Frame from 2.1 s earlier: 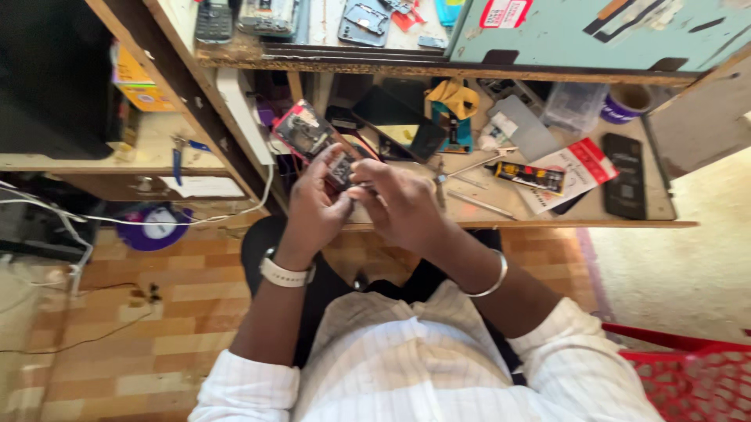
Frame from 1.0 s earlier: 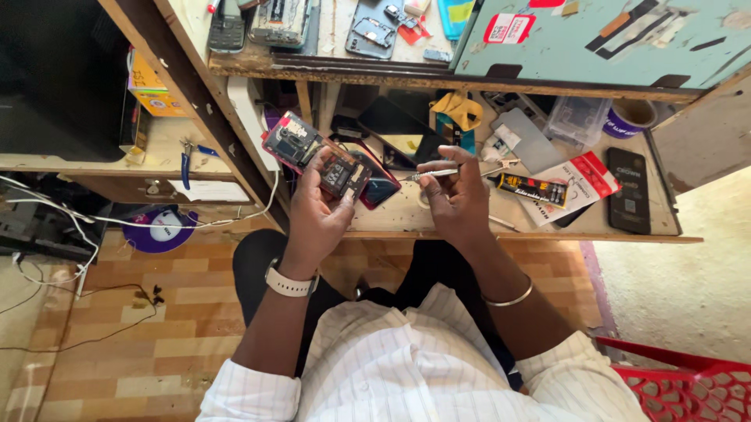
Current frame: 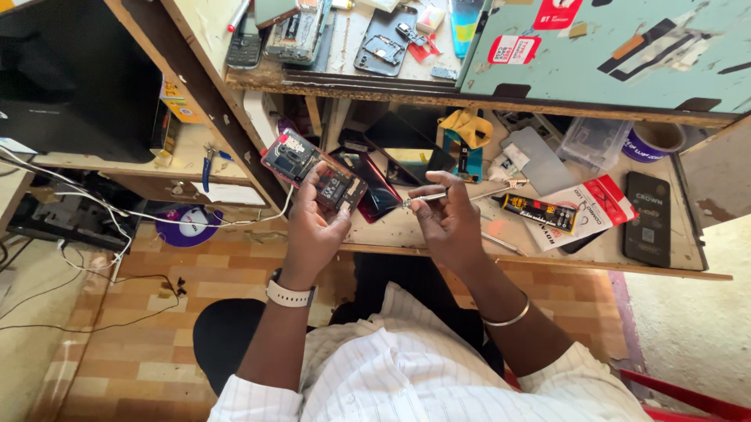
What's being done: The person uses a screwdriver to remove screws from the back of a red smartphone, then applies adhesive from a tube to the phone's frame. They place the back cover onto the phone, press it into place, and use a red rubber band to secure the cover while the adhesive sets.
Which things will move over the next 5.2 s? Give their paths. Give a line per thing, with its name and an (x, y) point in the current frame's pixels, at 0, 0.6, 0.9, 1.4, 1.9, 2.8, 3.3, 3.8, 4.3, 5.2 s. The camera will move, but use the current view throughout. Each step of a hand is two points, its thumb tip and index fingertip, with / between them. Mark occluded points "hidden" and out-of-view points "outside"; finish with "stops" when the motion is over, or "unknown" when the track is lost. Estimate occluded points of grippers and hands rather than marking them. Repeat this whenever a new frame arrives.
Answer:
red smartphone body with exposed internals: (313, 171) (318, 172) (319, 173) (319, 174) (318, 176) (303, 187) (321, 173) (318, 176) (320, 173) (305, 178)
silver precision screwdriver: (425, 198) (427, 199) (428, 200) (429, 201) (429, 202) (419, 212) (431, 201) (430, 203) (429, 200) (390, 220)
left hand: (348, 208)/(327, 162) (350, 207)/(330, 163) (350, 207)/(330, 163) (351, 208)/(331, 164) (350, 210)/(331, 165) (334, 219)/(310, 174) (353, 209)/(337, 165) (351, 210)/(330, 166) (354, 207)/(335, 165) (329, 204)/(299, 173)
right hand: (414, 202)/(430, 175) (417, 203)/(431, 177) (419, 203)/(434, 177) (421, 203)/(437, 178) (421, 204)/(437, 180) (410, 212)/(424, 185) (420, 206)/(435, 178) (420, 207)/(435, 181) (419, 206)/(433, 179) (388, 225)/(393, 208)

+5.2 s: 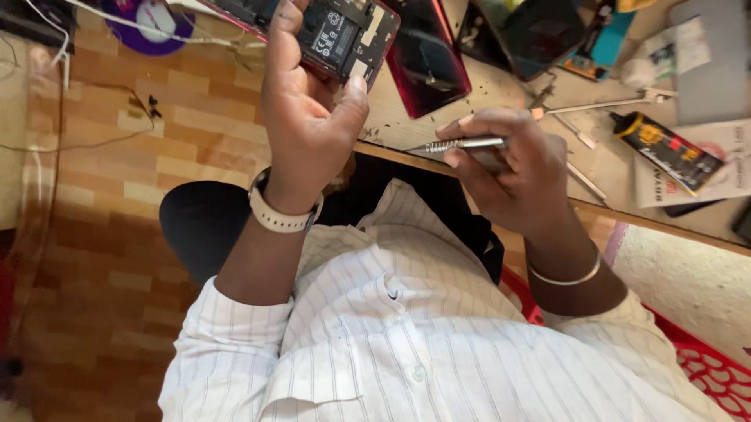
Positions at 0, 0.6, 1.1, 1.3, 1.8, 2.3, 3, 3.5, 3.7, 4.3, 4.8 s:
red smartphone body with exposed internals: (317, 21) outside (357, 8) (358, 17) (360, 16) (355, 14) (357, 15) (351, 17) stops
silver precision screwdriver: (460, 144) (495, 113) (490, 119) (473, 121) (465, 121) (464, 121) (446, 143) (460, 123) (465, 115) stops
left hand: (357, 84)/(307, 9) (369, 61)/outside (370, 92)/(396, 44) (367, 99)/(398, 53) (371, 100)/(398, 57) (367, 101)/(395, 54) (368, 102)/(396, 46) (366, 104)/(392, 56) (366, 105)/(392, 71) stops
right hand: (453, 150)/(474, 126) (487, 120)/(517, 100) (489, 126)/(523, 105) (477, 131)/(504, 111) (466, 127)/(490, 105) (465, 129)/(488, 109) (441, 147)/(460, 131) (462, 126)/(488, 104) (470, 116)/(494, 93) stops

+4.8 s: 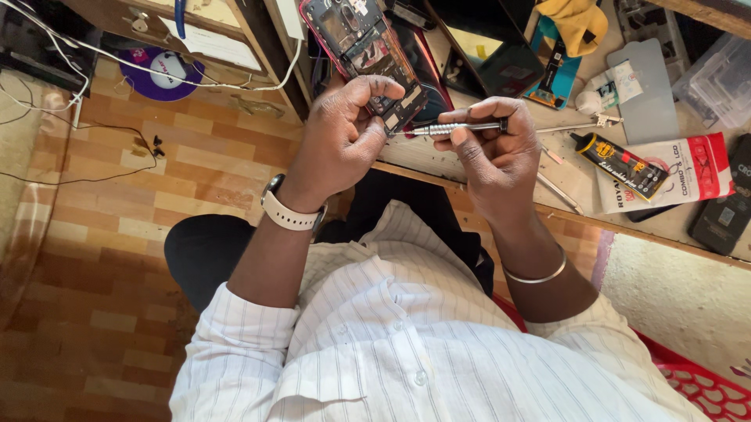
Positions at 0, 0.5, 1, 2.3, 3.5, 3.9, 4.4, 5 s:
red smartphone body with exposed internals: (366, 55) (367, 53) (368, 45) (380, 55) (385, 88) (383, 88) (448, 102) (418, 109)
silver precision screwdriver: (455, 128) (442, 144) (469, 137) hidden hidden hidden hidden hidden
black and yellow adhesive tube: (623, 164) (623, 164) (623, 164) (623, 164) (626, 146) (638, 70) (538, 53) (606, 79)
left hand: (377, 122)/(397, 94) (378, 118)/(397, 85) (388, 120)/(404, 77) (389, 118)/(400, 73) (380, 126)/(355, 31) (387, 116)/(365, 28) (441, 100)/(446, 60) (406, 124)/(407, 43)
right hand: (457, 129)/(475, 111) (432, 148)/(454, 132) (418, 153)/(435, 117) (463, 150)/(482, 127) (708, 157)/(698, 146) (713, 82)/(707, 66) (632, 60)/(612, 49) (663, 104)/(655, 82)

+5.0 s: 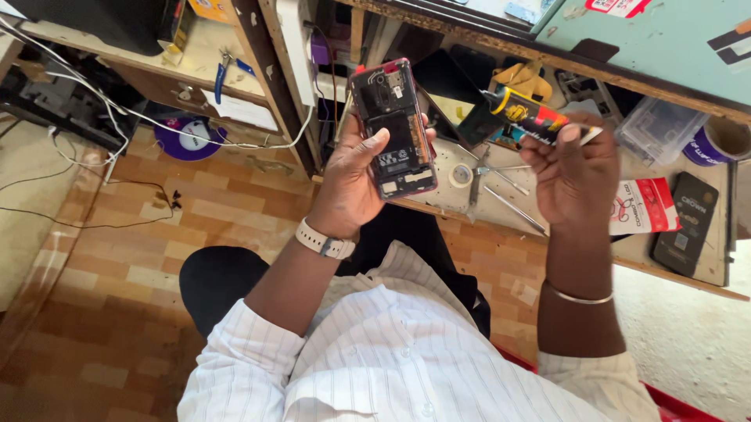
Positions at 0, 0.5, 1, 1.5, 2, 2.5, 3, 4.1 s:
red smartphone body with exposed internals: (394, 129) (418, 148) (416, 149) (415, 150) (413, 151) (412, 145) (415, 141) (415, 113)
black and yellow adhesive tube: (542, 120) (477, 90) (472, 92) (474, 94) (474, 95) (493, 89) (513, 90) (519, 115)
left hand: (384, 135)/(386, 87) (411, 151)/(417, 106) (408, 151)/(415, 103) (408, 151)/(413, 101) (407, 151)/(410, 104) (405, 150)/(410, 102) (407, 145)/(413, 97) (400, 116)/(410, 74)
right hand: (572, 129)/(568, 116) (501, 91)/(506, 74) (497, 92)/(501, 75) (497, 96)/(500, 78) (496, 98)/(501, 79) (517, 93)/(522, 76) (536, 92)/(540, 77) (542, 119)/(547, 105)

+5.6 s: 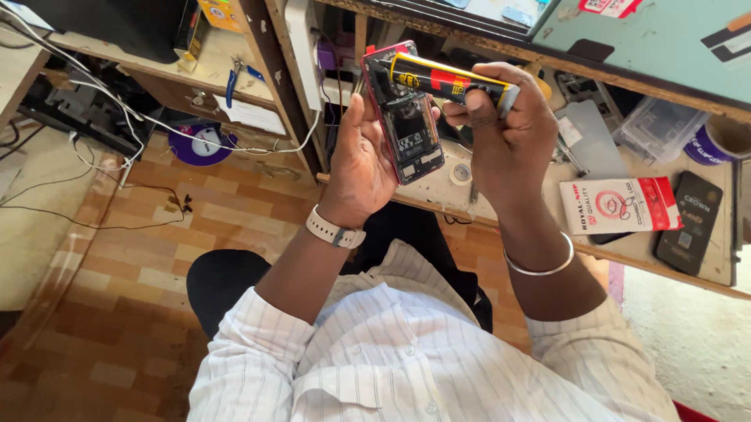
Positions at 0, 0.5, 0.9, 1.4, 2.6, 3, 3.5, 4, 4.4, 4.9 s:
red smartphone body with exposed internals: (404, 113) (396, 113) (396, 111) (390, 106) (372, 95) (365, 86) (354, 87) (353, 89) (360, 90) (365, 118)
black and yellow adhesive tube: (451, 82) (438, 78) (435, 85) (436, 108) (436, 144) (438, 155) (445, 157) (465, 148) (482, 141) (629, 176)
left hand: (350, 95)/(406, 80) (347, 95)/(399, 79) (342, 92)/(401, 80) (334, 88)/(387, 70) (304, 81)/(365, 58) (290, 73)/(353, 46) (279, 75)/(344, 48) (273, 78)/(344, 47) (275, 82)/(351, 50) (292, 98)/(363, 80)
right hand: (473, 92)/(478, 71) (456, 85)/(463, 65) (454, 90)/(458, 71) (454, 111)/(457, 95) (454, 147)/(455, 131) (455, 158)/(457, 142) (462, 158)/(463, 145) (484, 149)/(483, 137) (505, 142)/(502, 131) (681, 165)/(674, 176)

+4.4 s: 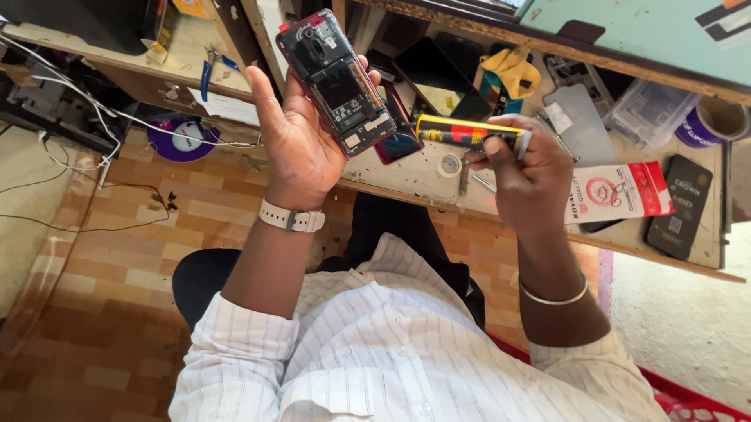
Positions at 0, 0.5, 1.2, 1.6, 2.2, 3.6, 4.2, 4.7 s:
red smartphone body with exposed internals: (337, 83) (345, 113) (303, 112) (288, 111) (292, 103) (373, 151) (407, 156) (427, 173)
black and yellow adhesive tube: (469, 134) (620, 164) (599, 168) stops
glossy red and black phone back cover: (397, 127) (397, 127) (397, 127) (366, 111) (388, 104) (393, 149) (416, 155) (426, 174)
left hand: (242, 77)/(325, 39) (263, 94)/(342, 71) (221, 113)/(283, 70) (212, 111)/(273, 70) (216, 97)/(282, 62) (320, 141)/(384, 113) (378, 153)/(420, 127) (402, 164)/(428, 148)
right hand: (493, 135)/(490, 123) (673, 151)/(666, 162) (369, 160)/(416, 116) (365, 158)/(417, 122) (407, 137)/(417, 141) (360, 200)/(430, 149) (383, 204)/(449, 155) (457, 174)/(455, 165)

